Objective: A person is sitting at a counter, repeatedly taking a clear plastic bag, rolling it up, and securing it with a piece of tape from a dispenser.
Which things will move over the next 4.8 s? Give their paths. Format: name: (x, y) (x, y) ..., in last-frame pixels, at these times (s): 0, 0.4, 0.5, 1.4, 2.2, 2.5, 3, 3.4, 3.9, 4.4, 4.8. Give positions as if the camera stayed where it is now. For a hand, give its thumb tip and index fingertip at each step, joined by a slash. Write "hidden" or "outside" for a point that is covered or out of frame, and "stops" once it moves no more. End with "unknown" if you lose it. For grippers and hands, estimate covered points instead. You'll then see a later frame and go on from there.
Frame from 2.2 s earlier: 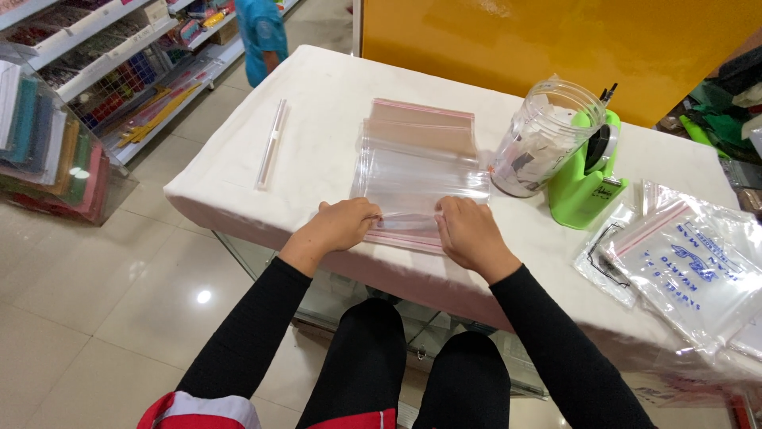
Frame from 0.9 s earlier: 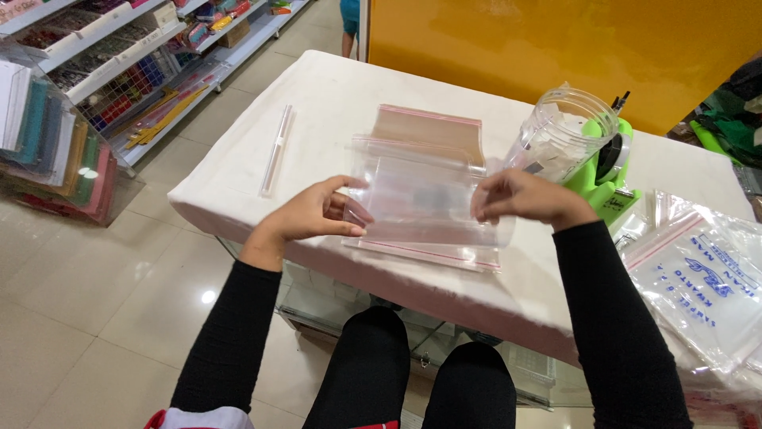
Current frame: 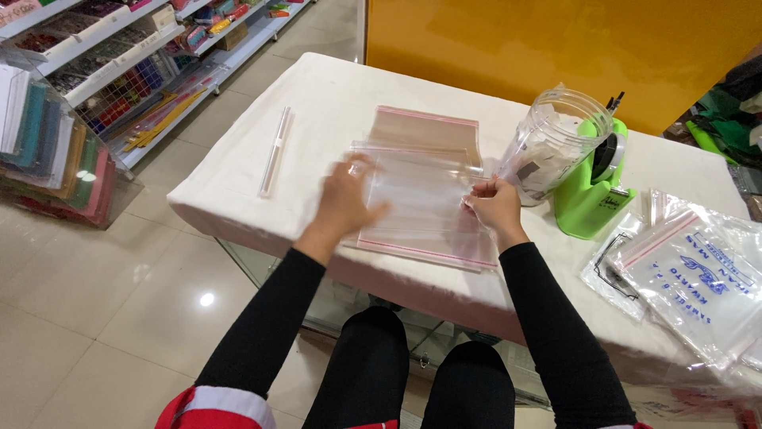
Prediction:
clear plastic bag: (414, 194) (416, 197) (417, 198) (427, 206) stops
left hand: (386, 207)/(379, 170) (393, 230)/(403, 226) (392, 230)/(402, 226) (412, 236)/(419, 227) (415, 231)/(418, 224) (414, 224)/(419, 220) (413, 224)/(418, 214) (417, 220)/(419, 209) (417, 227)/(417, 212) (415, 225)/(420, 208) (415, 216)/(419, 209)
right hand: (463, 199)/(473, 189) (464, 207)/(471, 198) (456, 208)/(466, 198) (452, 236)/(448, 229) (443, 238)/(443, 232) (444, 230)/(442, 225) (441, 227)/(438, 220) (440, 224)/(437, 222) (441, 227)/(439, 222) stops

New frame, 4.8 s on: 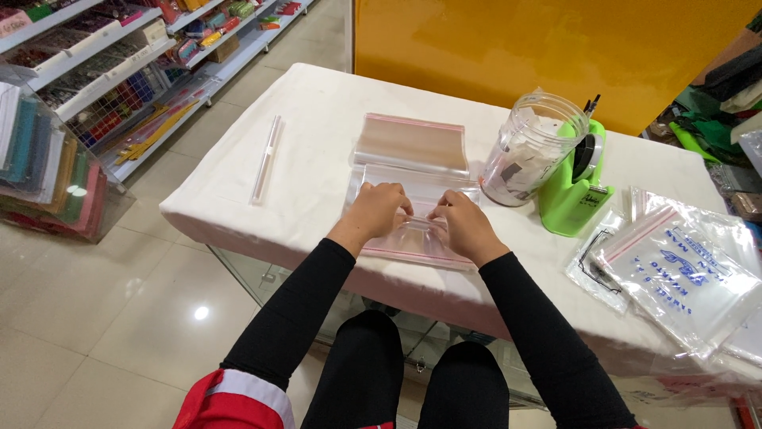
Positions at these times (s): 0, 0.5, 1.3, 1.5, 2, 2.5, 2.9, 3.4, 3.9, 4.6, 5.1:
clear plastic bag: (417, 205) (416, 204) (416, 207) (415, 201) (397, 261) (398, 273) (381, 265) (383, 268) (390, 275) (392, 278) (364, 262)
left hand: (405, 219)/(409, 212) (406, 220)/(408, 208) (400, 211)/(402, 198) (403, 210)/(400, 185) (378, 223)/(405, 227) (374, 222)/(393, 230) (342, 218)/(354, 220) (345, 223)/(360, 226) (353, 224)/(371, 230) (351, 223)/(376, 243) (311, 213)/(335, 227)
right hand: (434, 233)/(433, 221) (435, 224)/(436, 215) (434, 217)/(433, 205) (434, 218)/(433, 208) (421, 309)/(413, 294) (437, 309)/(405, 300) (443, 427)/outside outside/(430, 405) (393, 424)/(430, 402) (523, 390)/(468, 397) (418, 390)/(439, 347)

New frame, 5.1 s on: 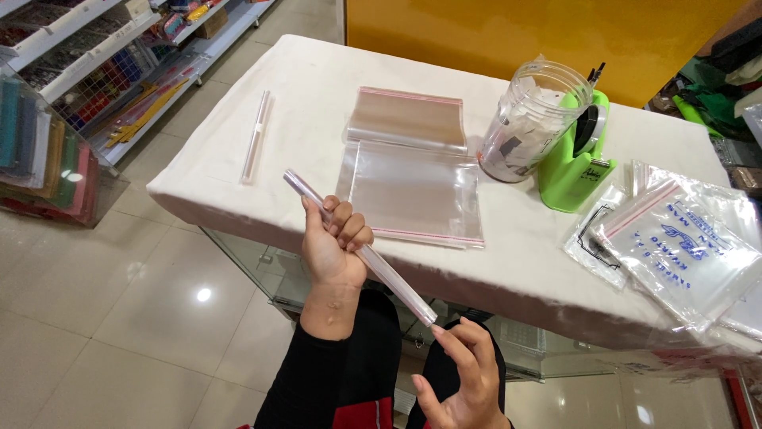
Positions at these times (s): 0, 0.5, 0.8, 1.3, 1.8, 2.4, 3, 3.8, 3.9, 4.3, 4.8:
clear plastic bag: (360, 247) (362, 249) (367, 247) (370, 248) (375, 246) (363, 240) (364, 237) (385, 313) (383, 311) (403, 263) (349, 242)
left hand: (304, 196)/(329, 210) (306, 195)/(334, 211) (313, 198)/(342, 213) (323, 197)/(346, 222) (332, 190)/(356, 217) (320, 196)/(346, 211) (324, 201)/(349, 221) (444, 324)/(408, 336) (440, 322)/(406, 334) (356, 276)/(331, 224) (318, 213)/(344, 248)
right hand: (417, 375)/(438, 332) (434, 344)/(428, 320) (413, 373)/(431, 324) (470, 407)/(427, 335) (406, 380)/(427, 331) (436, 331)/(419, 307) (402, 371)/(421, 317) (449, 335)/(438, 315) (444, 330)/(438, 330) (455, 330)/(443, 317) (579, 403)/(522, 407)

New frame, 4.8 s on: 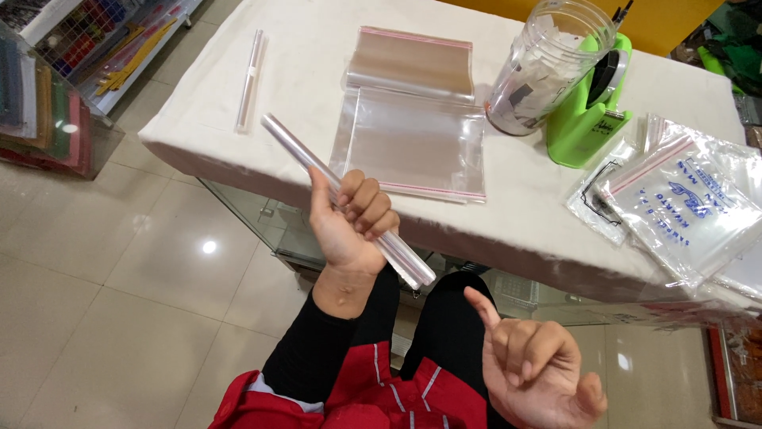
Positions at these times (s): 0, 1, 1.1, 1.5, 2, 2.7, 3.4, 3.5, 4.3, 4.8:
clear plastic bag: (348, 200) (339, 192) (341, 192) (346, 195) (356, 191) (446, 248) (410, 258) (404, 268) (393, 301) (393, 266)
left hand: (313, 168)/(342, 206) (323, 187)/(359, 229) (324, 188)/(360, 229) (325, 180)/(360, 222) (335, 170)/(370, 214) (429, 208)/(436, 270) (412, 269)/(412, 262) (395, 278)/(398, 268) (381, 304)/(385, 299) (395, 276)/(396, 271)
right hand: (592, 377)/(528, 376) (548, 278)/(517, 308) (548, 278)/(512, 307) (494, 408)/(436, 368) (405, 383)/(416, 333) (437, 257)/(436, 242) (470, 315)/(490, 305) (546, 400)/(538, 364) (484, 369)/(507, 352) (463, 340)/(496, 293)

